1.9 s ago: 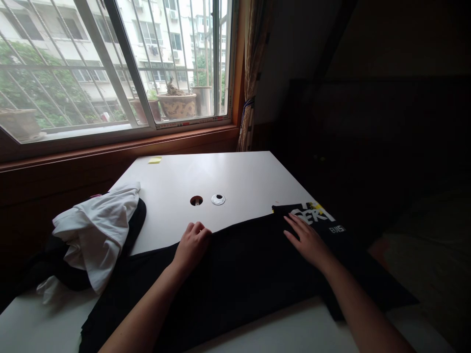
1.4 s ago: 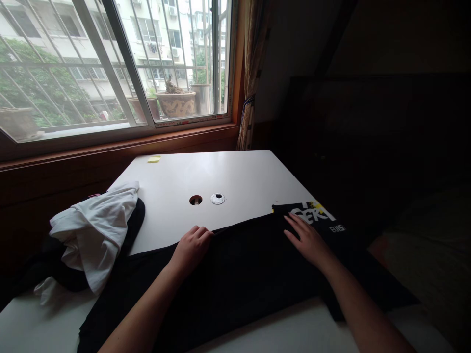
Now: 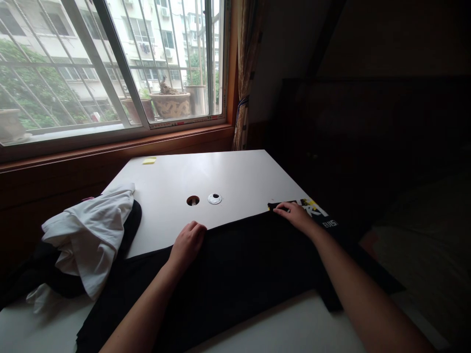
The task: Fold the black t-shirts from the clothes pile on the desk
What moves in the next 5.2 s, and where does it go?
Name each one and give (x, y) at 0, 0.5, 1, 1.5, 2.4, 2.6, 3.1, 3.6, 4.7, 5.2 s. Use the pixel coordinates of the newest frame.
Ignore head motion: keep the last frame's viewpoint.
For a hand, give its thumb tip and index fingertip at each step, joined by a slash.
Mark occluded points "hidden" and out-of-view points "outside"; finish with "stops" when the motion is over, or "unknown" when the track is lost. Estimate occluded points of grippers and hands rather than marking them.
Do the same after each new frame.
plain black garment: (231, 275) (231, 275) (233, 274) (233, 274) (233, 274) (233, 274) (233, 274) (233, 274) (216, 264) (208, 259)
left hand: (204, 231)/(208, 232) (202, 231)/(207, 228) (228, 257)/(233, 237) (217, 265)/(222, 240) (135, 298)/(137, 268) (130, 300)/(132, 270) unknown
right hand: (276, 210)/(277, 211) (277, 208)/(278, 207) (257, 230)/(253, 216) (265, 236)/(262, 217) (293, 230)/(288, 218) (297, 233)/(300, 231) (305, 243)/(306, 246) (310, 237)/(309, 238) unknown

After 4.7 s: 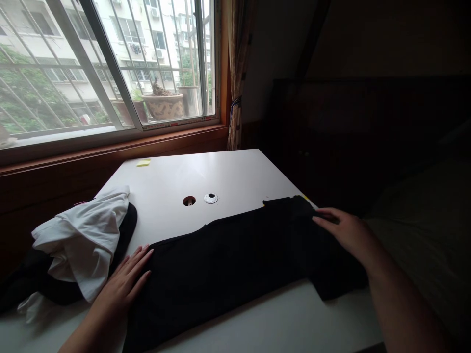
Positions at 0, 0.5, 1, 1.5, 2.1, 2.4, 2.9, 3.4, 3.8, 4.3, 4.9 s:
plain black garment: (214, 262) (205, 257) (200, 280) (231, 262) stops
left hand: (147, 272)/(153, 250) (146, 273)/(153, 251) (147, 272)/(153, 251) (150, 273)/(158, 257) (192, 242)/(194, 242) (210, 226)/(208, 230) (207, 226)/(204, 229) (205, 231)/(203, 232) (205, 232)/(204, 232) (204, 235)/(200, 237) (201, 238)/(199, 237)

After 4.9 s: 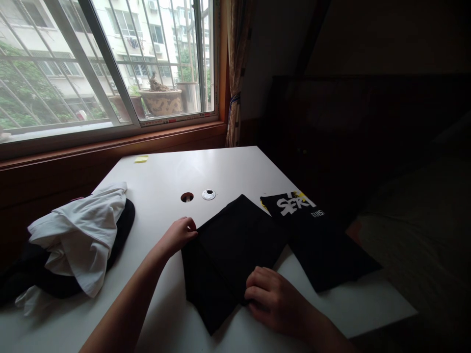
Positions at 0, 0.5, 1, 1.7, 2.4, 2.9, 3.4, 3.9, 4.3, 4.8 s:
plain black garment: (229, 258) (229, 258) (229, 259) (228, 256) (216, 265) (215, 265) (214, 270) (214, 270) (214, 270) (213, 266)
left hand: (198, 233)/(196, 232) (199, 234)/(198, 233) (200, 233)/(197, 233) (191, 223)/(186, 221) (171, 229)/(164, 229) (166, 236)/(163, 235) (203, 255)/(208, 234) unknown
right hand: (254, 302)/(249, 302) (250, 308)/(249, 307) (251, 302)/(248, 306) (239, 310)/(236, 312) (192, 343)/(198, 345) (195, 328)/(198, 326) (229, 258)/(221, 237) (225, 237)/(221, 219) (240, 225)/(237, 211) (244, 225)/(241, 214)

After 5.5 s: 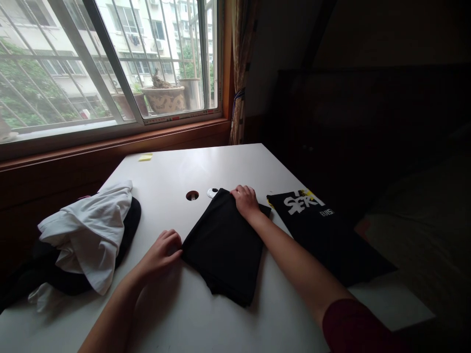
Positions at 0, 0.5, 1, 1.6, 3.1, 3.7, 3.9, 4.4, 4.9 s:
plain black garment: (225, 245) (229, 244) (219, 230) (218, 232) (219, 235) (218, 238) (218, 238) (219, 239) (220, 241)
left hand: (183, 249)/(180, 250) (202, 262)/(211, 253) (195, 262)/(203, 258) (195, 267)/(199, 262) (185, 274)/(187, 281) (176, 280)/(182, 280) (178, 279)/(184, 278) (177, 277)/(182, 280) (213, 241)/(218, 225)
right hand: (236, 195)/(231, 195) (249, 234)/(249, 220) (236, 213)/(232, 204) (244, 273)/(242, 264) (258, 275)/(250, 277) (261, 279)/(256, 285) (259, 283)/(257, 287) (257, 288)/(256, 290) (229, 234)/(225, 217)

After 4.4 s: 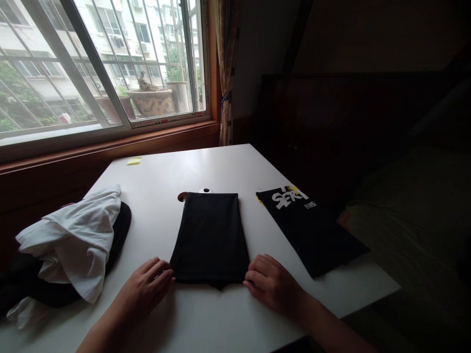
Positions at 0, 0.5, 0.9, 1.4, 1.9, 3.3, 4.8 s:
plain black garment: (211, 236) (213, 239) (213, 239) (213, 239) (213, 239) (216, 264) (293, 242)
left hand: (170, 277)/(175, 279) (206, 239)/(210, 223) (205, 238)/(206, 220) (208, 212)/(204, 200) (198, 211)/(193, 201) (173, 236)/(172, 231) (239, 206)/(237, 200)
right hand: (248, 279)/(248, 281) (221, 231)/(216, 215) (239, 209)/(241, 198) (222, 210)/(225, 198) (231, 211)/(233, 198) (255, 243)/(250, 228) (333, 231)/(325, 221)

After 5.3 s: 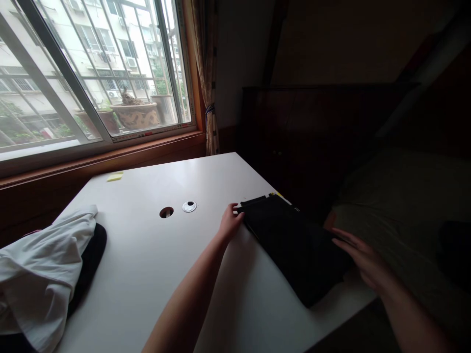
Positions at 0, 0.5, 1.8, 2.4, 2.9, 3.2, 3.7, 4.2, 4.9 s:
plain black garment: (294, 244) (299, 237) (294, 234) stops
left hand: (244, 212)/(239, 203) (249, 198)/(246, 195) (264, 228)/(267, 217) (215, 245)/(221, 229) (181, 271)/(188, 250) (179, 273)/(187, 252) unknown
right hand: (332, 237)/(329, 229) (340, 229)/(339, 224) (280, 247)/(273, 229) (291, 254)/(284, 233) (307, 230)/(310, 218) (258, 214)/(258, 202) (240, 223)/(238, 208) (258, 203)/(253, 198) (254, 204)/(256, 196)

